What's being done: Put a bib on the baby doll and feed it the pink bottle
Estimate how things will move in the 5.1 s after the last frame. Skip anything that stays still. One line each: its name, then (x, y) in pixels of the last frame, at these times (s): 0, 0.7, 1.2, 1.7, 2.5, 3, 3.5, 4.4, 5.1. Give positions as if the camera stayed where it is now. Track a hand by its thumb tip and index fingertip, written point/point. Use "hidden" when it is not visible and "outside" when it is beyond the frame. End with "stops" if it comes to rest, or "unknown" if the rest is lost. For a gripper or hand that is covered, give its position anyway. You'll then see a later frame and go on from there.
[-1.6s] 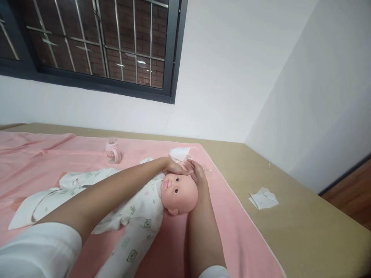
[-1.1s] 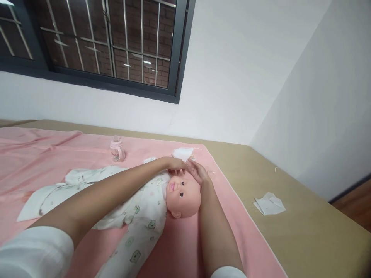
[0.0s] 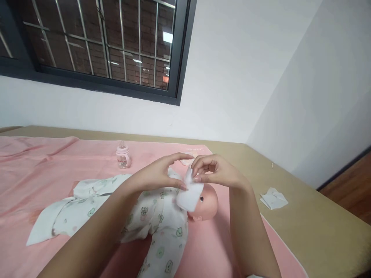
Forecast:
white tissue: (189, 192) (185, 187) (189, 170) (180, 164) (187, 194) (186, 193) (185, 190) (186, 187) (187, 186)
left hand: (189, 187)/(192, 160) (186, 191)/(181, 182) (193, 177)/(191, 171) (188, 165)/(179, 163) (191, 194)/(182, 189) (188, 192)/(180, 187) (185, 190)/(177, 186) (181, 184)/(179, 185) (182, 181)/(184, 186)
right hand: (193, 182)/(194, 177) (190, 173)/(197, 178) (190, 163)/(191, 151) (193, 153)/(194, 142) (198, 170)/(196, 171) stops

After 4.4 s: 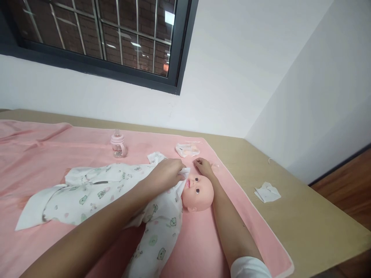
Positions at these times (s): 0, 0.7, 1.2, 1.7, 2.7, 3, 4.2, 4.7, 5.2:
left hand: (178, 175)/(176, 176) (179, 172)/(180, 177) (186, 181)/(178, 178) (182, 179)/(176, 174) (177, 171)/(175, 173) (179, 178)/(173, 174) (178, 179)/(173, 177) (179, 176)/(176, 176) (179, 174)/(176, 174)

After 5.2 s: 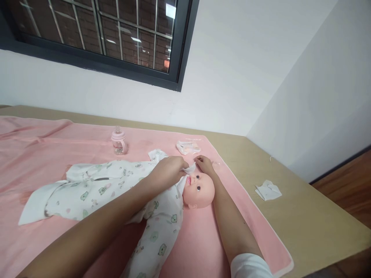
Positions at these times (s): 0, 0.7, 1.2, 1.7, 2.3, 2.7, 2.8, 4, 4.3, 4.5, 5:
white tissue: (186, 174) (188, 178) (188, 180) (187, 180) (173, 149) (178, 157) (177, 155) (200, 150) (187, 139) (189, 142) (191, 146)
left hand: (180, 171)/(177, 172) (186, 175)/(178, 173) (186, 178)/(180, 177) (186, 174)/(180, 176) (175, 147)/(170, 152) (168, 154)/(176, 158) (167, 153)/(176, 157) (120, 120)/(121, 122) (125, 120)/(126, 122) (128, 121)/(128, 123) unknown
right hand: (196, 159)/(194, 160) (197, 160)/(194, 161) (197, 160)/(194, 160) (197, 160)/(194, 160) (198, 151)/(196, 151) (185, 147)/(176, 134) (185, 147)/(178, 135) (203, 142)/(200, 139) (195, 137)/(192, 131) (195, 141)/(194, 135) (213, 145)/(211, 141)

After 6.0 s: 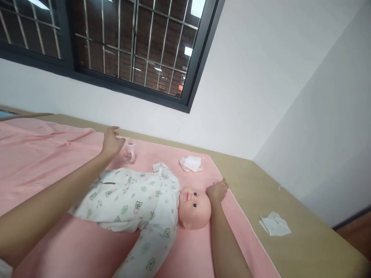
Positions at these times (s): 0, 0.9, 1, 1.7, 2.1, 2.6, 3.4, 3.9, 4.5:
pink baby bottle: (129, 152) (130, 151) (133, 151) (163, 150) (170, 162) (170, 165) (171, 169) (171, 170) (226, 170)
clear bottle cap: (218, 184) (218, 184) (218, 184) (213, 169) (208, 151) (183, 159) (181, 160) (181, 162) (236, 165)
left hand: (127, 136)/(123, 130) (134, 152)/(123, 139) unknown

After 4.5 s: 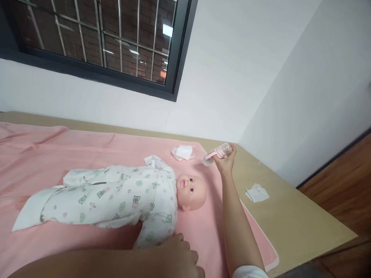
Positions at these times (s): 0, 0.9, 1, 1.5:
pink baby bottle: (217, 154) (212, 163) stops
clear bottle cap: (225, 149) (217, 157) stops
left hand: outside/(194, 273) (198, 277)/(194, 273) stops
right hand: (211, 153)/(228, 143) (210, 164)/(218, 152) stops

